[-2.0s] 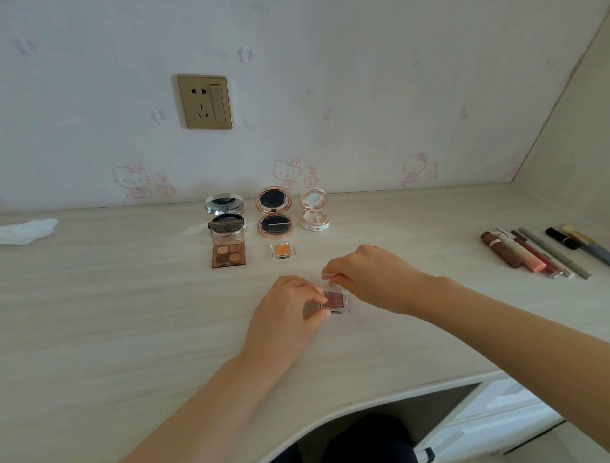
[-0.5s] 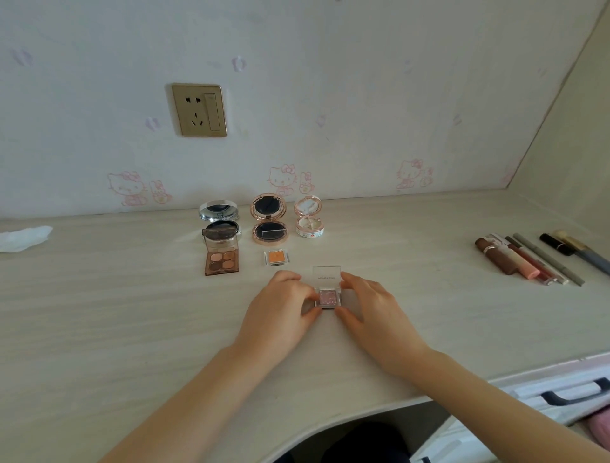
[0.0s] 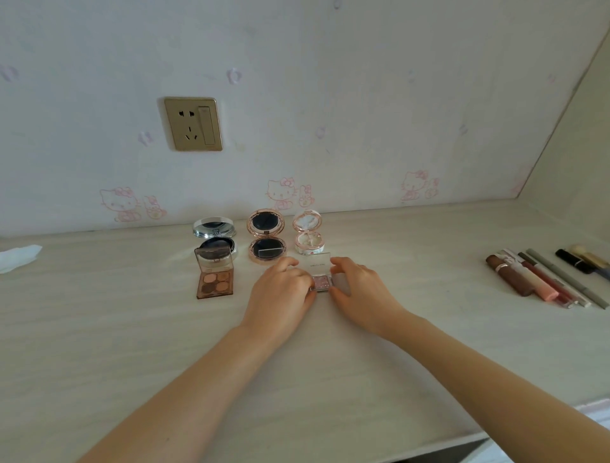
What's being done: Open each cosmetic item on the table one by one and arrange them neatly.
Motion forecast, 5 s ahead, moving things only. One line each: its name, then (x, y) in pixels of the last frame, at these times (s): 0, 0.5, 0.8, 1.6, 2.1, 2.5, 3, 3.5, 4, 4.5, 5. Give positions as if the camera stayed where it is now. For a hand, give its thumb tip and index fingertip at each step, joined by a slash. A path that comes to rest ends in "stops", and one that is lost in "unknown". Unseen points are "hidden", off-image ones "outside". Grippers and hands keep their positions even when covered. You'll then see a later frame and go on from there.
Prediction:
brown and rose-gold lipstick: (496, 263) (496, 263) (496, 263) (496, 263) (496, 263) (496, 263) (496, 263) (493, 264) (470, 274) (404, 305) (293, 319)
brown lipstick cap: (516, 281) (516, 281) (516, 281) (516, 281) (516, 281) (516, 281) (518, 281) (510, 281) (496, 277) (429, 293) (322, 312)
left hand: (313, 288)/(310, 287) (307, 287)/(302, 285) (307, 288)/(303, 286) (350, 305)/(348, 298) (468, 324)/(461, 325) (507, 294)/(500, 289) (498, 257)/(489, 241) (491, 267)/(491, 254) (470, 282)/(478, 269) (415, 313)/(413, 310) (299, 330)/(297, 320)
right hand: (333, 285)/(332, 258) (331, 275)/(330, 251) (330, 273)/(329, 250) (394, 300)/(389, 267) (518, 321)/(510, 292) (562, 310)/(550, 288) (537, 288)/(533, 280) (525, 292)/(527, 280) (526, 279)/(515, 269) (454, 283)/(437, 274) (340, 310)/(327, 301)

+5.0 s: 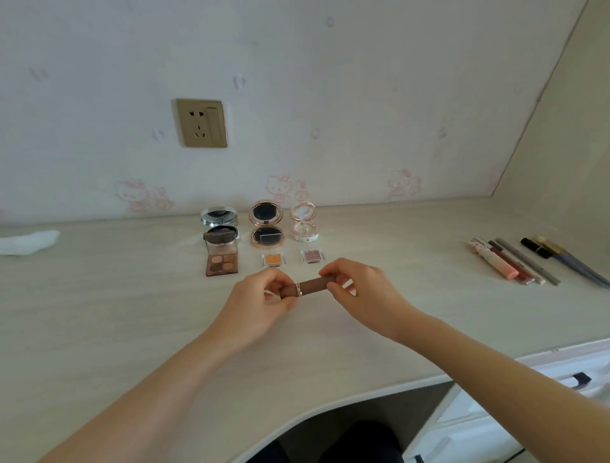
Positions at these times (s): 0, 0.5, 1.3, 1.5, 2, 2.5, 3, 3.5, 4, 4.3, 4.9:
brown and rose-gold lipstick: (291, 290) (269, 303) (266, 296) (265, 295) (263, 290) (272, 271) (325, 272) (342, 215) (334, 217) stops
brown lipstick cap: (315, 284) (288, 296) (283, 304) (284, 300) (298, 272) (316, 281) (355, 273) (363, 226) (346, 222) (342, 218) (341, 218)
left hand: (296, 298)/(294, 289) (286, 300)/(276, 298) (287, 307)/(274, 304) (289, 302)/(274, 289) (273, 296)/(261, 289) (263, 278)/(277, 285) (329, 272)/(327, 273) (345, 217)/(341, 217) (334, 219)/(330, 217) (328, 218)/(327, 216) (331, 211)/(330, 220)
right hand: (330, 280)/(319, 274) (291, 295)/(285, 282) (293, 303)/(287, 297) (293, 304)/(285, 293) (300, 280)/(290, 274) (323, 283)/(312, 273) (352, 275)/(344, 259) (365, 232)/(362, 224) (349, 226)/(345, 219) (343, 223)/(342, 216) (343, 224)/(344, 215)

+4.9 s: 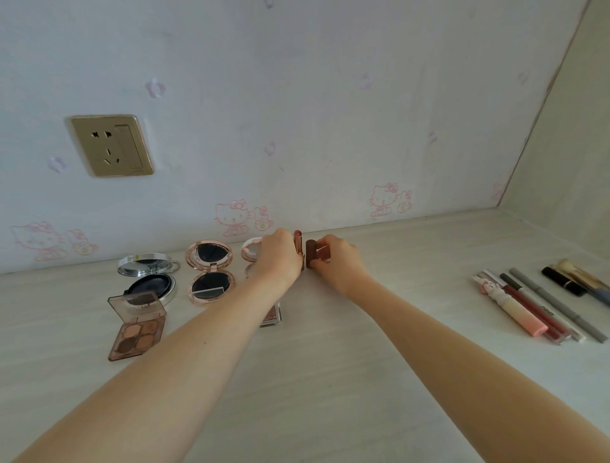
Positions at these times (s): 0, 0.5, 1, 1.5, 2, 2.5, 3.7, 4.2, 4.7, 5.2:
black lipstick: (576, 288) (576, 288) (576, 288) (578, 288) (580, 288) (576, 285) (340, 368) (211, 388) (202, 390) (210, 410)
black lipstick cap: (556, 276) (556, 276) (556, 276) (556, 276) (559, 276) (552, 275) (314, 355) (197, 356) (224, 361) (239, 397)
left hand: (296, 245)/(295, 257) (287, 250)/(279, 238) (377, 296)/(379, 281) (521, 290)/(513, 283) (544, 270)/(535, 254) (544, 269)/(542, 259) (295, 355)/(299, 345) (199, 389)/(219, 374) (195, 392)/(209, 380) (216, 420)/(227, 387)
right hand: (314, 261)/(316, 248) (347, 273)/(347, 253) (464, 320)/(456, 291) (601, 309)/(585, 287) (587, 289)/(585, 284) (587, 285)/(577, 276) (348, 375)/(338, 360) (208, 403)/(207, 390) (221, 402)/(214, 339) (238, 408)/(237, 392)

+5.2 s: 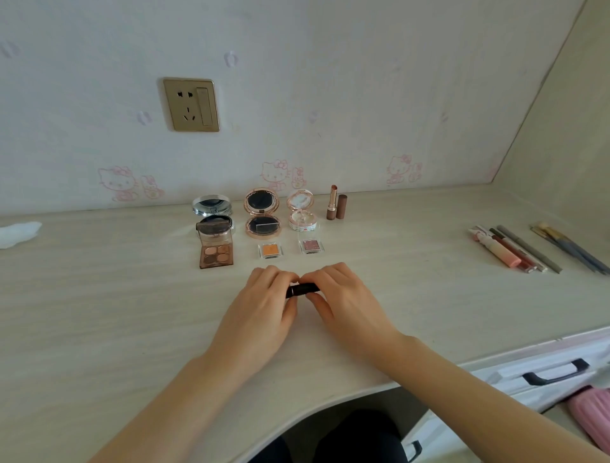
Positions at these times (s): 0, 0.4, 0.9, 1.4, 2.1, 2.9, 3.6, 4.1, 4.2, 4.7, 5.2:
black lipstick: (289, 292) (288, 292) (287, 291) (285, 290) (305, 282) (347, 222) (341, 220) (337, 216) stops
black lipstick cap: (305, 288) (303, 293) (300, 299) (312, 288) (346, 277) (365, 223) (358, 222) (348, 217) stops
left hand: (295, 296)/(300, 278) (301, 301)/(293, 303) (302, 297)/(295, 302) (296, 291)/(291, 280) (307, 288)/(313, 285) (350, 220)/(342, 216) (345, 227)/(339, 218) (333, 220)/(331, 214) (332, 219)/(331, 214) (326, 217)/(324, 211) (367, 217)/(364, 213)
right hand: (310, 289)/(304, 284) (316, 293)/(306, 285) (313, 294)/(304, 288) (312, 295)/(313, 273) (348, 281)/(339, 268) (365, 225)/(361, 220) (357, 227)/(355, 219) (350, 220)/(348, 215) (349, 220)/(347, 215) (355, 223)/(360, 212) (414, 237)/(408, 226)

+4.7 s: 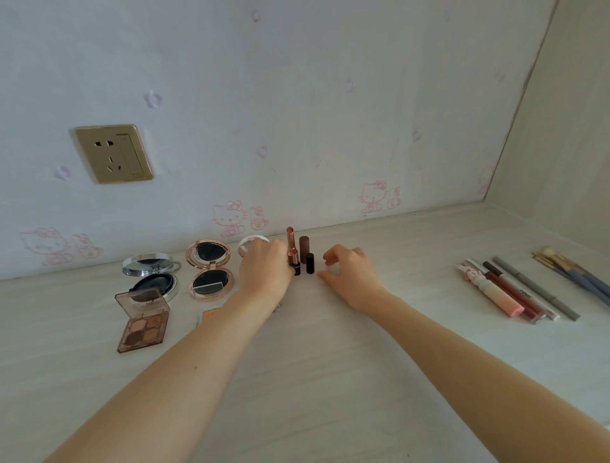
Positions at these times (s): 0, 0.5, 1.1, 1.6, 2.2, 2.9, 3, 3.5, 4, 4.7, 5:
pink lip gloss with white bunny cap: (495, 293) (495, 293) (495, 293) (492, 293) (489, 298) (423, 316) (404, 319) (304, 325) (236, 333) (223, 367) (220, 376)
left hand: (284, 265)/(283, 258) (322, 269)/(321, 263) (456, 302)/(444, 280) (477, 273)/(461, 257) (465, 268)/(454, 254) (405, 282)/(400, 261) (386, 281)/(380, 261) (303, 322)/(300, 298) (240, 343)/(246, 333) (213, 388)/(215, 363) (217, 392)/(208, 373)
right hand: (320, 269)/(326, 255) (385, 288)/(379, 273) (523, 307)/(504, 279) (513, 319)/(490, 278) (505, 315)/(508, 302) (435, 335)/(441, 326) (413, 334)/(421, 329) (304, 353)/(313, 343) (256, 390)/(246, 371) (210, 370)/(225, 362) (216, 376)/(227, 367)

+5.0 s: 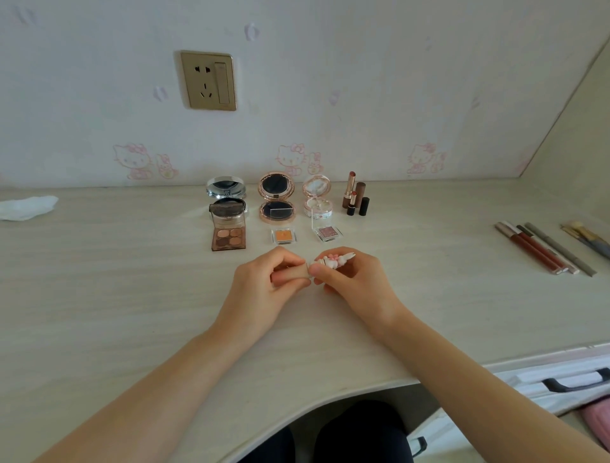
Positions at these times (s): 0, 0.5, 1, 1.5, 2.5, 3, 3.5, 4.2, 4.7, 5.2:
pink lip gloss with white bunny cap: (310, 269) (312, 270) (311, 271) (311, 265) (311, 266) (317, 263) (323, 262) (369, 253) (385, 250) (369, 243)
left hand: (308, 280)/(303, 265) (310, 281)/(308, 267) (307, 279)/(308, 266) (310, 275)/(307, 263) (313, 277)/(309, 269) (314, 275)/(313, 270) (324, 277)/(320, 271) (379, 291)/(364, 244) (395, 279)/(396, 248) (391, 267)/(380, 241)
right hand: (310, 267)/(314, 264) (320, 259)/(317, 257) (319, 259)/(323, 246) (315, 264)/(324, 250) (319, 263)/(319, 242) (331, 253)/(328, 227) (334, 242)/(330, 224) (383, 225)/(378, 213) (382, 227)/(375, 225) (355, 225)/(355, 225)

